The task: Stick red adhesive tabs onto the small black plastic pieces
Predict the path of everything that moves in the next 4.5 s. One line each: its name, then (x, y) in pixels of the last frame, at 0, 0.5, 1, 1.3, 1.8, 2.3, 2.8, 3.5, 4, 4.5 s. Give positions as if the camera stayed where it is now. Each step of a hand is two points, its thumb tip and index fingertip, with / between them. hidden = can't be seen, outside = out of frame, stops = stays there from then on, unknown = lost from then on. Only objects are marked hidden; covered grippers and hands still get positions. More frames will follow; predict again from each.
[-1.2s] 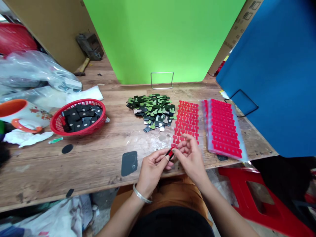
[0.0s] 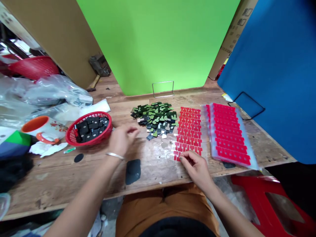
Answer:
small black plastic piece with metal end: (150, 137) (145, 139) (163, 167) (168, 170) (163, 156) (185, 150) (185, 148) (184, 148) (181, 155) (179, 157)
red adhesive tab: hidden hidden hidden hidden hidden hidden hidden (197, 157) (186, 156) (184, 157)
left hand: (139, 131)/(136, 131) (142, 142)/(140, 143) (160, 173)/(161, 165) (165, 172)/(167, 170) (160, 160)/(160, 159) (188, 152)/(183, 153) (188, 151)/(183, 152) (187, 150)/(182, 152) (186, 162)/(183, 153) (185, 163)/(182, 155)
right hand: (183, 158)/(181, 161) (181, 162)/(179, 165) (172, 163)/(172, 160) (175, 168)/(172, 166) (196, 157)/(194, 158) (196, 156)/(194, 156) (196, 156)/(194, 155) (201, 156)/(200, 156) (185, 157)/(188, 156) (183, 158)/(186, 157)

